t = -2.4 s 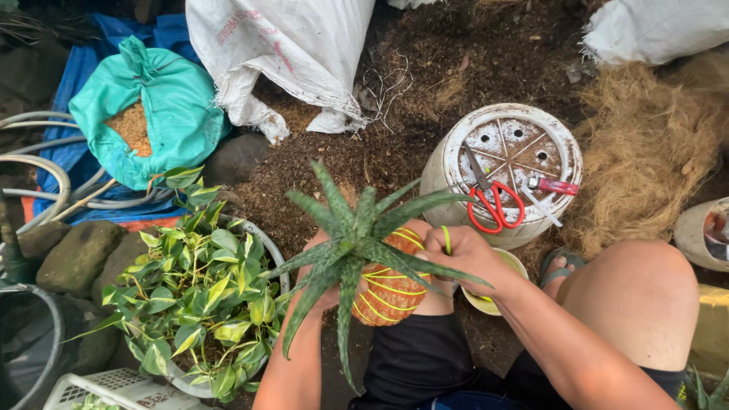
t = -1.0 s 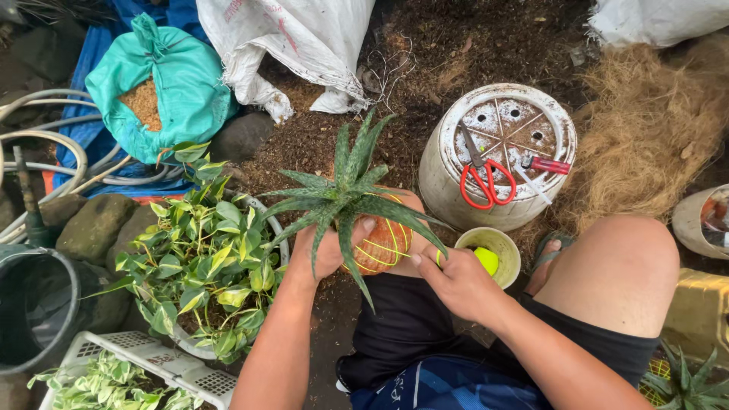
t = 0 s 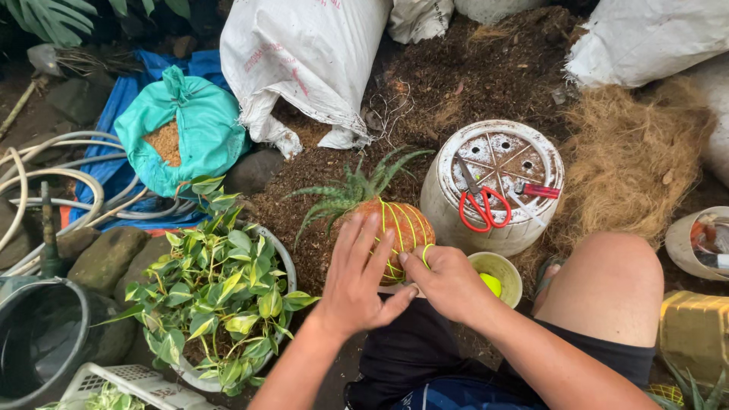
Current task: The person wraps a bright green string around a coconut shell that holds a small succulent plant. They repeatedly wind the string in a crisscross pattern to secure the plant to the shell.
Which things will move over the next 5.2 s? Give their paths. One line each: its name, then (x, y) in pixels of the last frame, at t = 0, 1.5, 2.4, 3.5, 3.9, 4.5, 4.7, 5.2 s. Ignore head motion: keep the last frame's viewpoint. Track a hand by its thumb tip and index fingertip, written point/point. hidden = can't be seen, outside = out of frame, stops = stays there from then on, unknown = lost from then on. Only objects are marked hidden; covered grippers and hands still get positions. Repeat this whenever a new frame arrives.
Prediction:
aloe plant in a round coconut-fibre ball: (390, 233) (383, 234) (365, 224) (382, 225) stops
bright green string: (424, 255) (423, 279) (432, 231) (440, 240) (532, 283) (455, 238) (452, 219) (407, 206)
left hand: (409, 285)/(385, 234) (383, 276)/(368, 224) (359, 270)/(320, 228) (389, 252)/(386, 204) (388, 257)/(389, 207) (390, 263)/(384, 213) (392, 263)/(385, 213) (387, 262)/(379, 218)
right hand: (405, 259)/(415, 281) (425, 280)/(426, 288) (413, 248)/(405, 216) (449, 250)/(432, 240) (476, 298)/(510, 211) (476, 236)/(487, 229) (469, 211)/(480, 209) (413, 195)/(417, 194)

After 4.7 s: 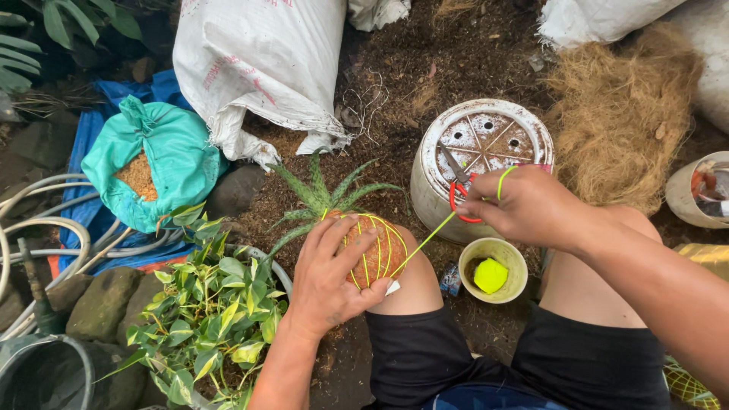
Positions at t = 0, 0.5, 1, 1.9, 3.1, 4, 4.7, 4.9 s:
aloe plant in a round coconut-fibre ball: (369, 244) (368, 242) (362, 252) (351, 270) (361, 271) (365, 281) (346, 285) (352, 283)
bright green string: (444, 223) (397, 211) (403, 210) (403, 272) (444, 235) (431, 246) (396, 266) (397, 262)
left hand: (386, 281)/(371, 230) (380, 279)/(365, 235) (369, 301)/(345, 245) (393, 305)/(336, 258) (397, 299)/(339, 260) (331, 304)/(319, 256) (373, 301)/(345, 242) (373, 300)/(352, 250)
right hand: (461, 214)/(473, 209) (401, 199)/(405, 196) (382, 227)/(373, 232) (369, 296)/(388, 273) (412, 241)/(401, 238) (403, 264)/(406, 256) (401, 265)/(423, 266) (405, 257)/(424, 260)

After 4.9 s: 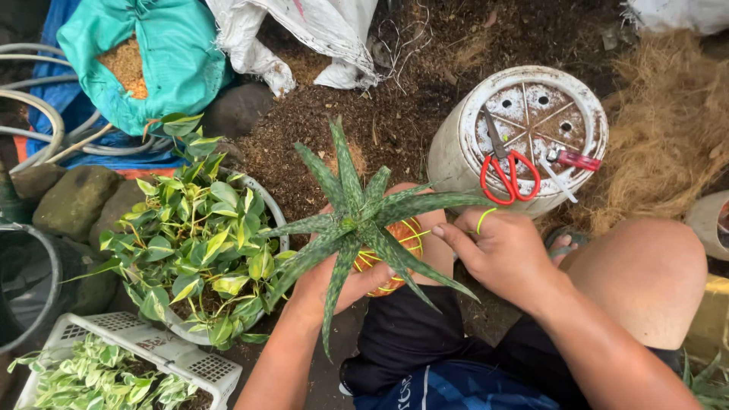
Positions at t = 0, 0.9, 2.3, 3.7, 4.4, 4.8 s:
aloe plant in a round coconut-fibre ball: (378, 246) (376, 240) (366, 221) (415, 210) (421, 209) (427, 212)
bright green string: (428, 232) (441, 245) (430, 244) (465, 287) (451, 256) (459, 333)
left hand: (398, 269)/(384, 210) (365, 226)/(365, 199) (338, 197)/(350, 183) (411, 207)/(407, 174) (412, 203)/(406, 169) (412, 211)/(415, 175)
right hand: (440, 229)/(459, 236) (411, 249)/(426, 270) (411, 251)/(407, 257) (480, 308)/(506, 328) (461, 259)/(475, 281) (472, 364)/(511, 382)

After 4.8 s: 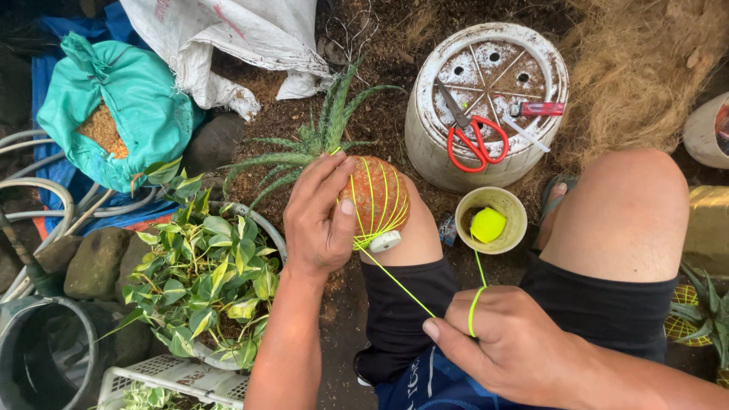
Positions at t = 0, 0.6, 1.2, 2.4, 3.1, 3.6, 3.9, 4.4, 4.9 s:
bright green string: (419, 304) (422, 234) (424, 190) (426, 206) (471, 206) (468, 220) (457, 250) (462, 192) (412, 159)
left hand: (349, 199)/(347, 164) (352, 194)/(344, 165) (332, 207)/(320, 170) (384, 226)/(382, 181) (381, 229)/(378, 186) (378, 220)/(384, 190) (378, 220)/(385, 191) (380, 225)/(384, 195) (385, 238)/(382, 195)
right hand: (433, 332)/(478, 340) (434, 235)/(455, 249) (403, 207)/(394, 195) (431, 220)/(435, 211) (518, 195)/(500, 179) (505, 225)/(551, 214) (511, 257)/(577, 257) (496, 185)/(552, 180) (417, 139)/(446, 141)

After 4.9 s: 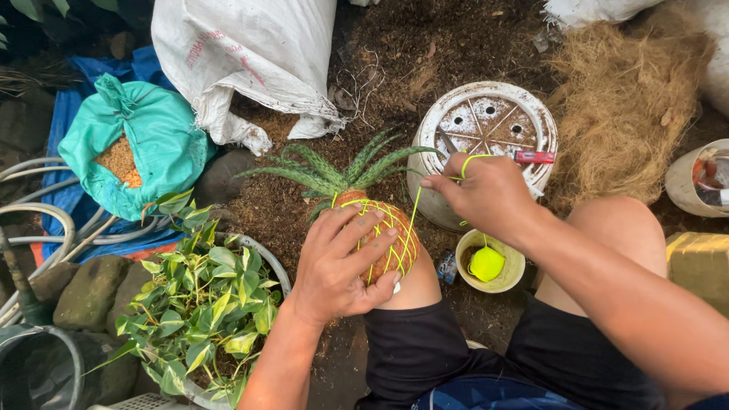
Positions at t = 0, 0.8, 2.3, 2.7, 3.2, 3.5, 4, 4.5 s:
aloe plant in a round coconut-fibre ball: (376, 233) (373, 249) (360, 270) (368, 269) (377, 265) (374, 271) (362, 276) (358, 274)
bright green string: (418, 198) (414, 195) (453, 256) (466, 251) (449, 226) (433, 207) (426, 243) (416, 243)
left hand: (393, 273)/(393, 232) (387, 308)/(373, 255) (393, 301)/(347, 237) (399, 296)/(363, 243) (402, 292)/(370, 243) (403, 306)/(372, 245) (303, 242)/(320, 241) (368, 284)/(357, 263)
right hand: (424, 180)/(450, 184) (395, 213)/(386, 214) (410, 245)/(415, 238) (410, 235)/(423, 233) (413, 228)/(411, 232) (405, 239)/(401, 228) (403, 254)/(405, 251) (375, 272)/(375, 262)

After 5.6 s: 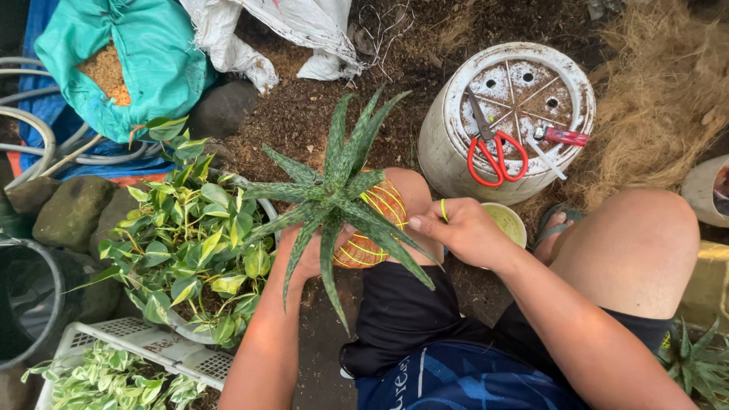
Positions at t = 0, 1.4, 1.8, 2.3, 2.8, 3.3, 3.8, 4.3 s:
aloe plant in a round coconut-fibre ball: (362, 221) (363, 214) (355, 206) (366, 199) (382, 203) (390, 203) (388, 205) (388, 209)
bright green string: (440, 211) (399, 261) (403, 234) (411, 218) (422, 228) (486, 347) (441, 263) (439, 288)
left hand: (352, 225)/(345, 212) (352, 197)/(336, 190) (324, 179)/(340, 179) (337, 197)/(305, 185) (383, 217)/(392, 183) (388, 211)/(394, 174) (380, 217)/(387, 185) (375, 218)/(387, 193)
right hand: (415, 223)/(430, 238) (403, 266)/(419, 281) (377, 243)/(381, 255) (383, 223)/(397, 243) (401, 242)/(418, 254) (422, 360)/(439, 254) (456, 283)/(452, 274) (456, 304)/(481, 331)

